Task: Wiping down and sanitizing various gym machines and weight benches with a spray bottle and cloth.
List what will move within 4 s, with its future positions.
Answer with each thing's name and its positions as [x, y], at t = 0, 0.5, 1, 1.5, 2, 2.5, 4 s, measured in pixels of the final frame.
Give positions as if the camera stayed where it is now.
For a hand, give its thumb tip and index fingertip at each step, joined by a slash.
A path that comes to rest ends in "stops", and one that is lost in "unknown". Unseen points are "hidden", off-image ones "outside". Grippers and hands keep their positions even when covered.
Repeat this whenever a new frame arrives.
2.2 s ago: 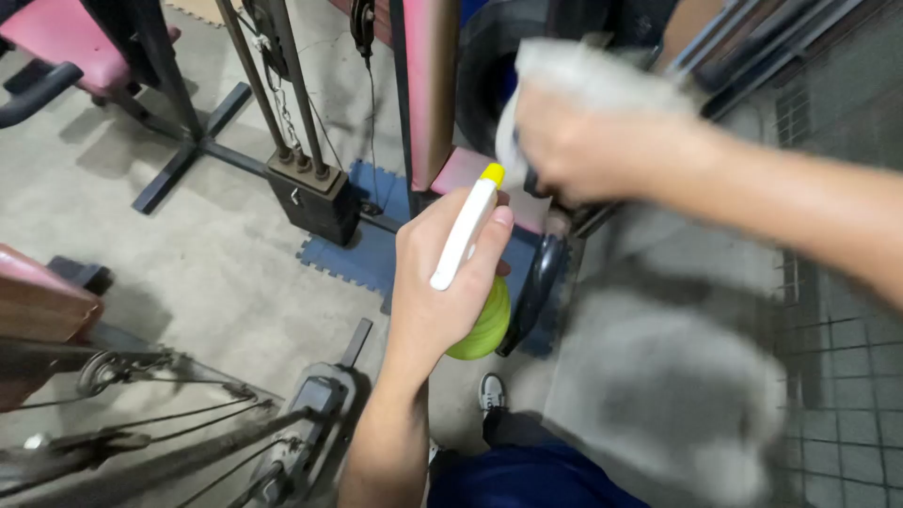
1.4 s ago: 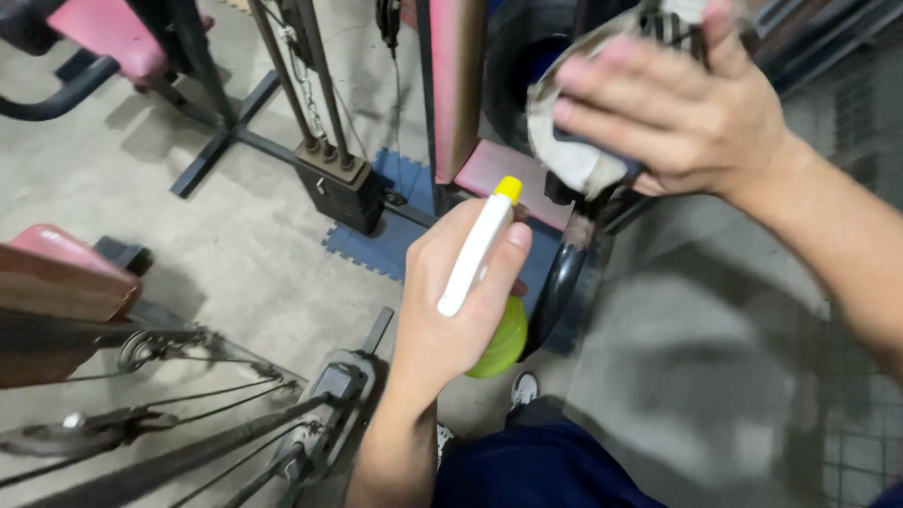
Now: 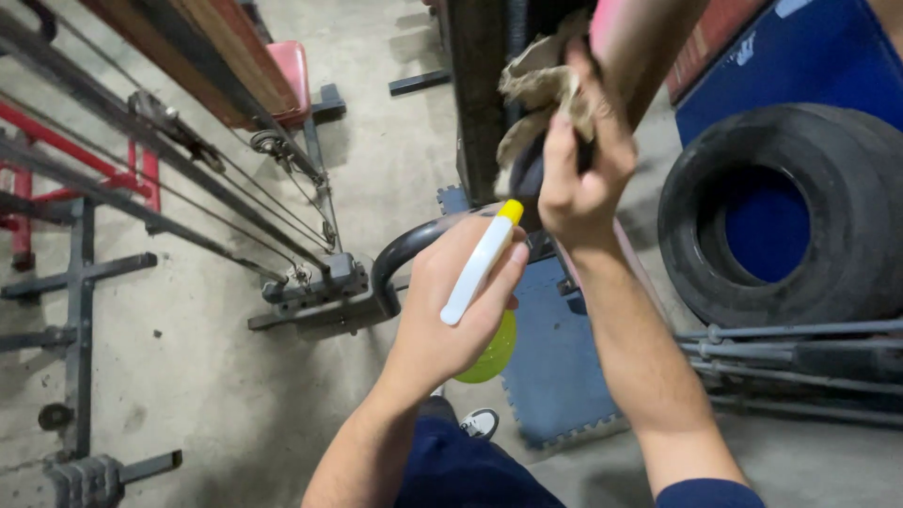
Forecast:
green spray bottle with white and yellow head: [483, 299] [564, 278] [613, 237] [651, 122] [683, 86] [666, 101] [646, 128]
dark and off-white cleaning cloth: [543, 113] [631, 205] [668, 171] [709, 131] [721, 95] [650, 4] [614, 98]
left hand: [521, 255]/[521, 245] [593, 257]/[597, 238] [633, 216]/[631, 197] [667, 90]/[665, 90] [694, 58]/[693, 51] [673, 74]/[671, 69] [650, 106]/[646, 98]
right hand: [568, 118]/[578, 53] [653, 204]/[642, 186] [748, 160]/[700, 133] [733, 140]/[719, 110] [727, 102]/[721, 80] [605, 43]/outside [605, 114]/[585, 99]

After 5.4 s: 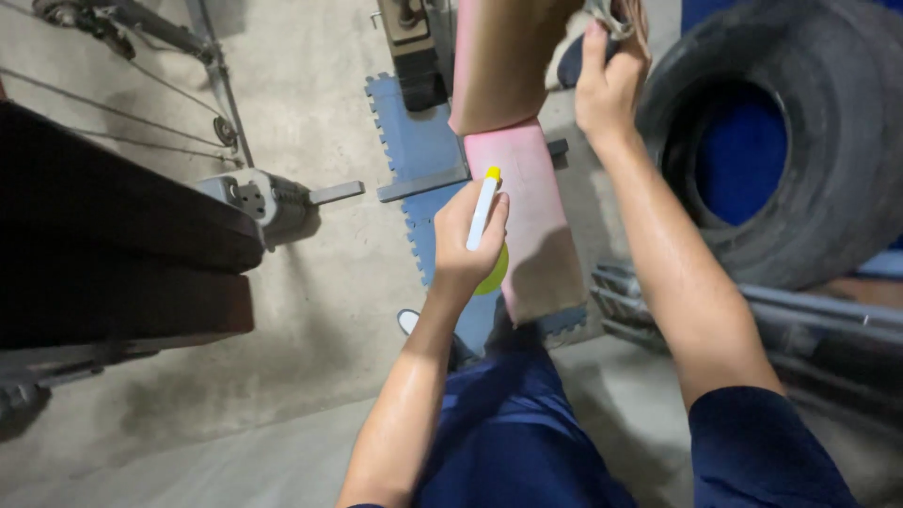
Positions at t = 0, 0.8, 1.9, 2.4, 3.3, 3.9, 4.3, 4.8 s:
green spray bottle with white and yellow head: [484, 236] [538, 216] [560, 201] [593, 199] [554, 256] [539, 282] [537, 276] [566, 317]
dark and off-white cleaning cloth: [595, 40] [518, 109] [509, 104] [509, 118] [518, 182] [532, 194] [535, 223] [493, 213]
left hand: [503, 198]/[499, 198] [540, 182]/[533, 173] [561, 172]/[553, 170] [585, 171]/[575, 168] [557, 245]/[535, 233] [535, 265]/[520, 254] [531, 258]/[518, 256] [551, 295]/[538, 296]
right hand: [596, 26]/[600, 10] [519, 133]/[491, 124] [515, 127]/[494, 118] [525, 131]/[511, 127] [525, 208]/[503, 193] [534, 217]/[516, 198] [551, 251]/[525, 242] [498, 238]/[478, 226]

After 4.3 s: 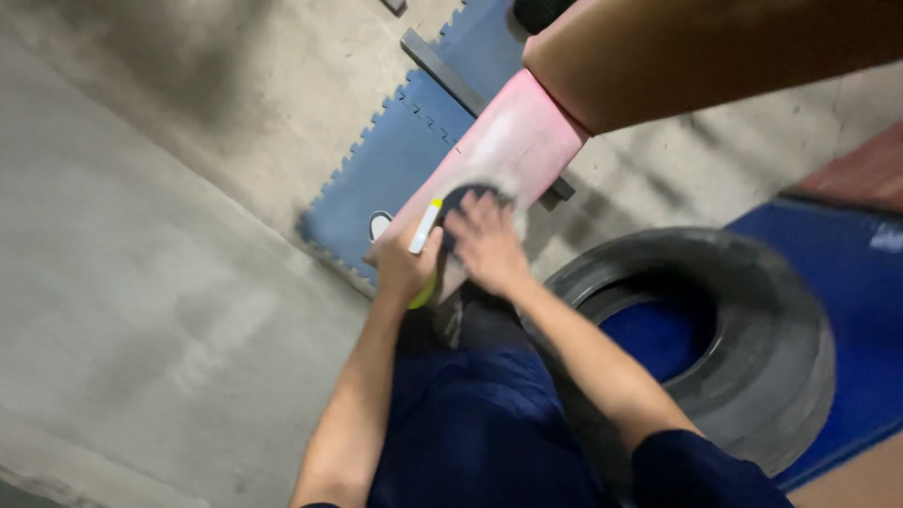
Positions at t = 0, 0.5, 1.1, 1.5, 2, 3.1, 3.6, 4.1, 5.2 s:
green spray bottle with white and yellow head: [423, 250] [403, 307] [367, 340] [361, 346] [379, 358] outside outside outside outside
dark and off-white cleaning cloth: [480, 212] [461, 161] [437, 183] [456, 248] [449, 278] [850, 475] outside outside outside
left hand: [438, 230]/[430, 215] [414, 278]/[405, 265] [377, 314]/[370, 305] [376, 325]/[368, 303] [402, 337]/[394, 311] outside outside outside outside
right hand: [462, 247]/[453, 215] [439, 184]/[438, 154] [411, 205]/[411, 178] [449, 280]/[433, 252] [455, 307]/[438, 277] [803, 486]/[850, 486] outside unknown

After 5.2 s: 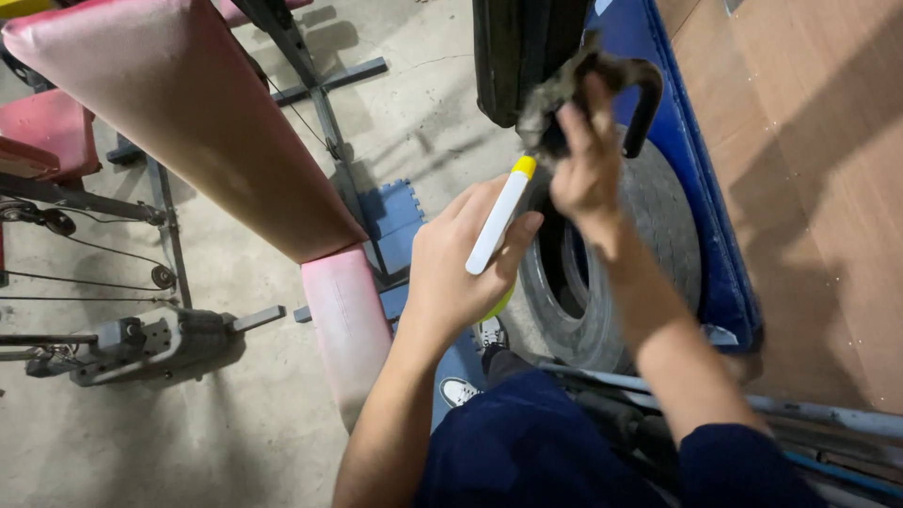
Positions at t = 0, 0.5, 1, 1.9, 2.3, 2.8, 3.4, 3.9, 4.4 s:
green spray bottle with white and yellow head: [498, 237] [534, 220] [544, 186] [413, 229] [351, 198] [302, 152] [311, 116] [319, 60] [260, 2]
dark and off-white cleaning cloth: [567, 102] [642, 75] [624, 69] [465, 192] [385, 154] [353, 118] [354, 93] [340, 15] [275, 4]
left hand: [537, 219]/[523, 177] [572, 202]/[558, 172] [584, 162]/[566, 135] [434, 195]/[418, 178] [360, 167]/[342, 157] [316, 133]/[299, 123] [327, 102]/[316, 93] [336, 47]/[324, 42] outside
right hand: [575, 127]/[568, 98] [662, 56]/[638, 63] [657, 44]/[644, 47] [472, 195]/[465, 181] [393, 152]/[382, 146] [359, 115]/[358, 110] [353, 83]/[354, 83] [343, 9]/[340, 6] outside

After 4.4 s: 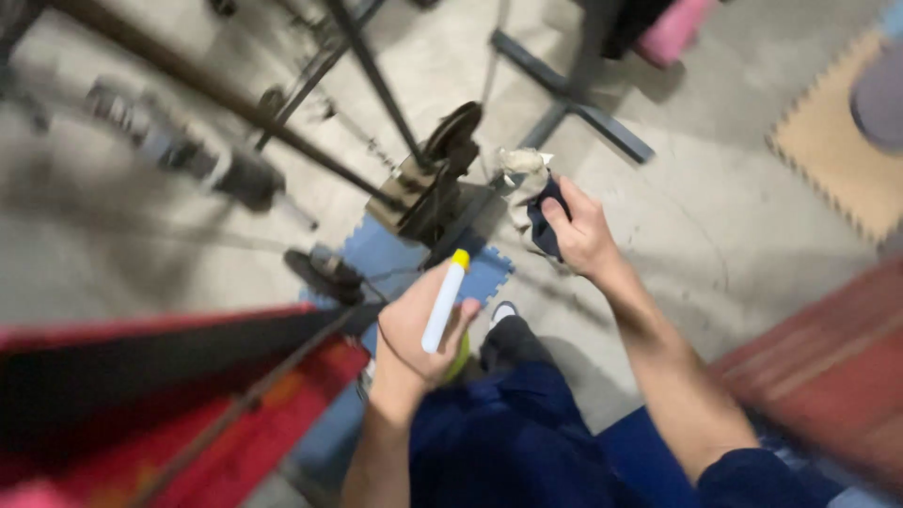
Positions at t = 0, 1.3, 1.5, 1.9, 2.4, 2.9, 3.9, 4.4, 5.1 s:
green spray bottle with white and yellow head: [446, 315] [377, 453] [403, 499] outside outside outside outside [473, 469] [440, 470]
dark and off-white cleaning cloth: [533, 200] [444, 280] [467, 297] [486, 353] [351, 468] [275, 425] [350, 386] [305, 388] [352, 355]
left hand: [478, 299]/[457, 261] [380, 422]/[357, 376] [402, 476]/[363, 426] outside outside outside [470, 503]/[437, 505] [442, 459]/[422, 465] [417, 454]/[403, 453]
right hand: [547, 200]/[542, 189] [455, 271]/[437, 266] [481, 288]/[459, 284] [495, 343]/[482, 347] [383, 448]/[342, 484] [315, 444]/[285, 469] [364, 385]/[341, 420] [332, 411]/[304, 418] [381, 350]/[370, 353]

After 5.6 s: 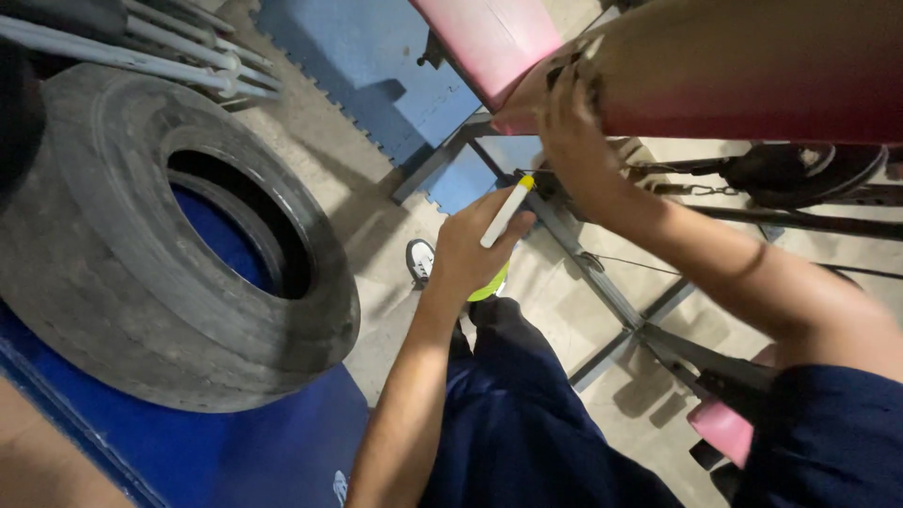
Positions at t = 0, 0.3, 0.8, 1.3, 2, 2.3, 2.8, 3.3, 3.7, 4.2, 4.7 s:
green spray bottle with white and yellow head: [499, 234] [486, 253] [536, 298] [471, 476] outside outside outside outside outside outside hidden
dark and off-white cleaning cloth: [576, 73] [515, 87] [612, 125] [621, 168] [352, 293] [221, 347] outside [13, 257] outside [13, 258] [373, 312]
left hand: [533, 216]/[519, 186] [518, 233]/[502, 203] [570, 270]/[550, 243] [469, 454]/[444, 422] outside outside outside outside outside outside unknown
right hand: [562, 142]/[558, 103] [511, 136]/[508, 106] [612, 180]/[597, 144] [608, 212]/[574, 188] [379, 327]/[334, 308] [272, 378]/[206, 361] outside [61, 308]/[36, 281] outside [126, 295]/[31, 279] [416, 368]/[445, 293]

